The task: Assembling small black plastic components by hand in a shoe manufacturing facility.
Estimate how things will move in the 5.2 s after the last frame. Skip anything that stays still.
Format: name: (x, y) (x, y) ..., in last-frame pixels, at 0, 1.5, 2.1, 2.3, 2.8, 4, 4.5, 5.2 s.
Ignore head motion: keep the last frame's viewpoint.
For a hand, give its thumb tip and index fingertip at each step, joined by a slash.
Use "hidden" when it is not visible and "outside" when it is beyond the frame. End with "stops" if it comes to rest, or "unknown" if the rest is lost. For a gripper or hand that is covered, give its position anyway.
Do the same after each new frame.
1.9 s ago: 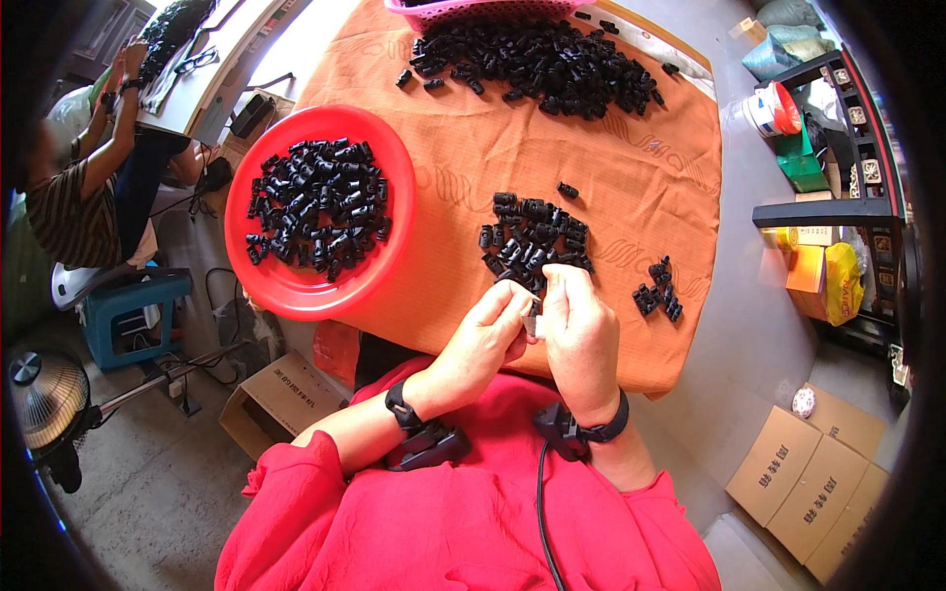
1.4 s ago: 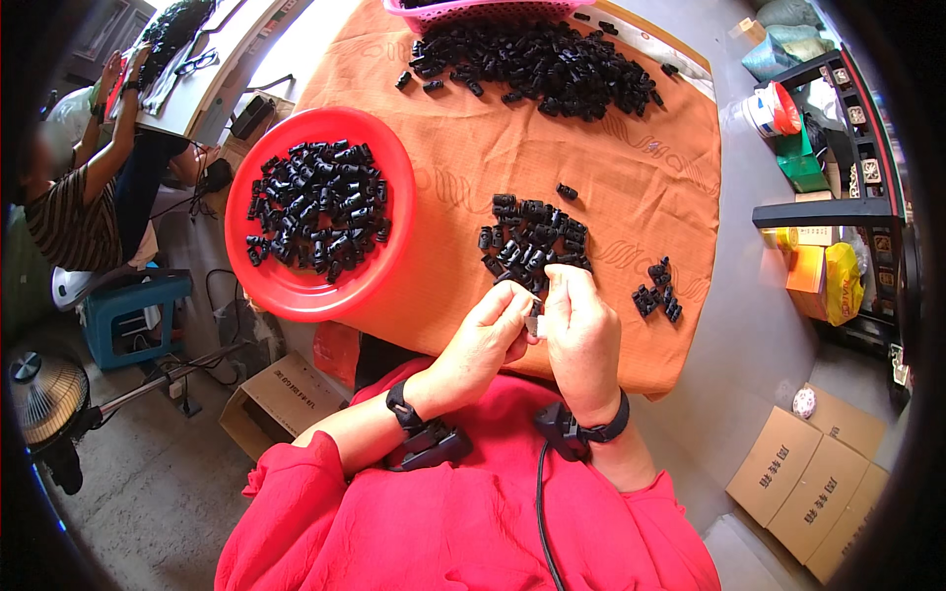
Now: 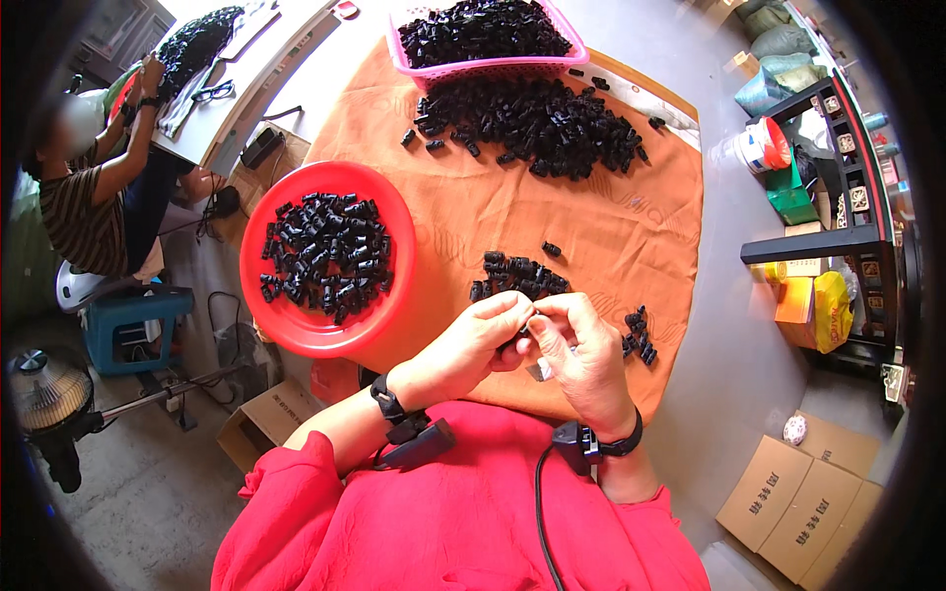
small black plastic component: (523, 329) (534, 313) (535, 330) (535, 326) (535, 323) (531, 321) stops
small metal trimming blade: (544, 368) (541, 377) (540, 371) (542, 369) (540, 375) (530, 337) (525, 337) (531, 331)
right hand: (535, 323)/(538, 307) (533, 337)/(551, 323) (545, 320)/(546, 315) (550, 314)/(544, 314) (543, 322)/(540, 309) (550, 298)/(551, 290) (544, 301)/(545, 292) (555, 294)/(555, 284)

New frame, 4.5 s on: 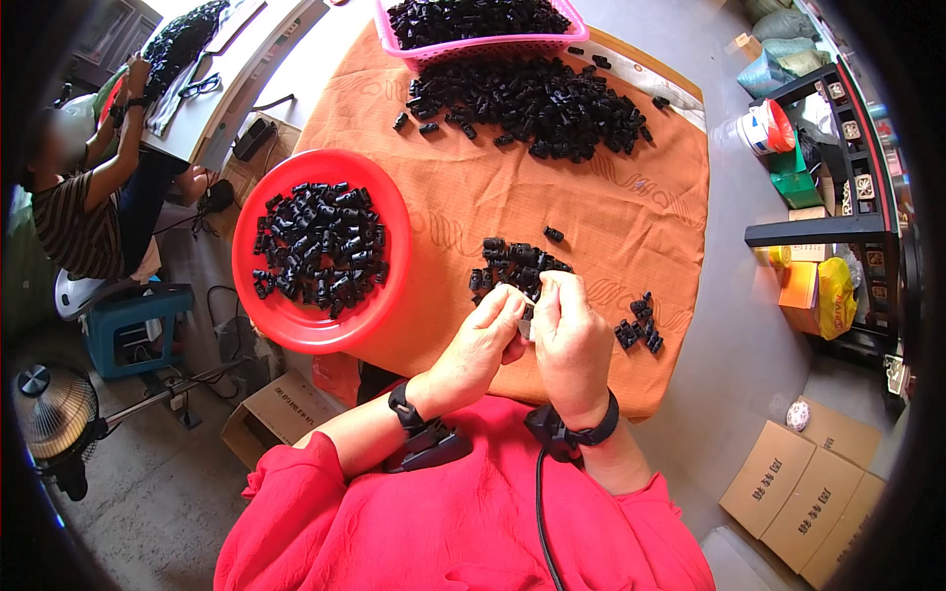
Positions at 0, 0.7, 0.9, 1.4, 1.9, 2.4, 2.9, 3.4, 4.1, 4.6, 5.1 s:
small metal trimming blade: (528, 328) (534, 322) (539, 319) (576, 309) (537, 366) (536, 342) stops
right hand: (547, 290)/(547, 281) (558, 282)/(557, 272) (563, 279)/(560, 269) (597, 266)/(588, 261) (540, 318)/(546, 311) (559, 297)/(559, 295) unknown

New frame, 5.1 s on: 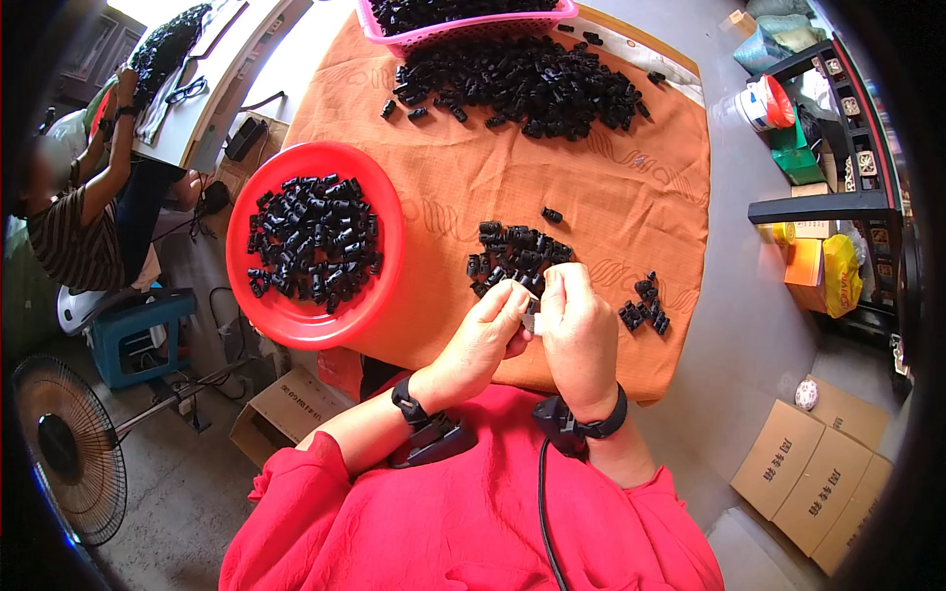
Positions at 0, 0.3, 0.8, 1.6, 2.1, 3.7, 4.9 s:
small black plastic component: (532, 307) (531, 307) (529, 309) (526, 310) (517, 315) (523, 324) (528, 312)
small metal trimming blade: (532, 324) (532, 322) (532, 322) (527, 323) (540, 321) (545, 310) hidden
right hand: (554, 278)/(553, 281) (555, 278)/(555, 279) (552, 278)/(551, 281) (547, 281)/(548, 281) (563, 280)/(560, 280) (573, 276)/(570, 272) unknown

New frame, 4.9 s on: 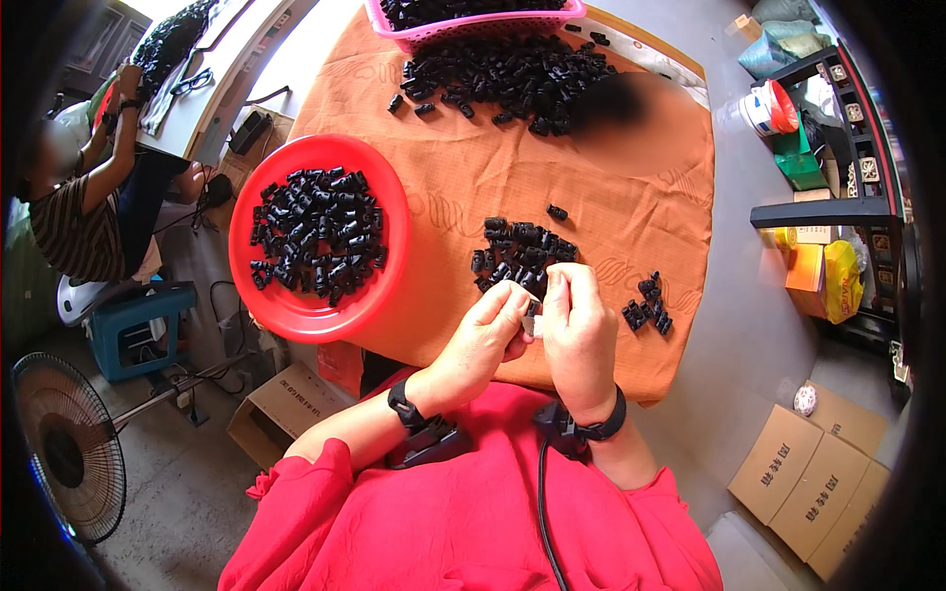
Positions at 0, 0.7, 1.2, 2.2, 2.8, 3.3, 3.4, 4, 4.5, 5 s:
small metal trimming blade: hidden (529, 323) (530, 324) (556, 369) (544, 371) (542, 379) (539, 381) (549, 351) (529, 323) (530, 325)
left hand: (520, 293)/(528, 312) (516, 296)/(527, 305) (515, 295)/(526, 309) (527, 292)/(542, 319) (520, 286)/(545, 302) (520, 293)/(536, 309) (525, 293)/(541, 311) (523, 292)/(539, 311) stops

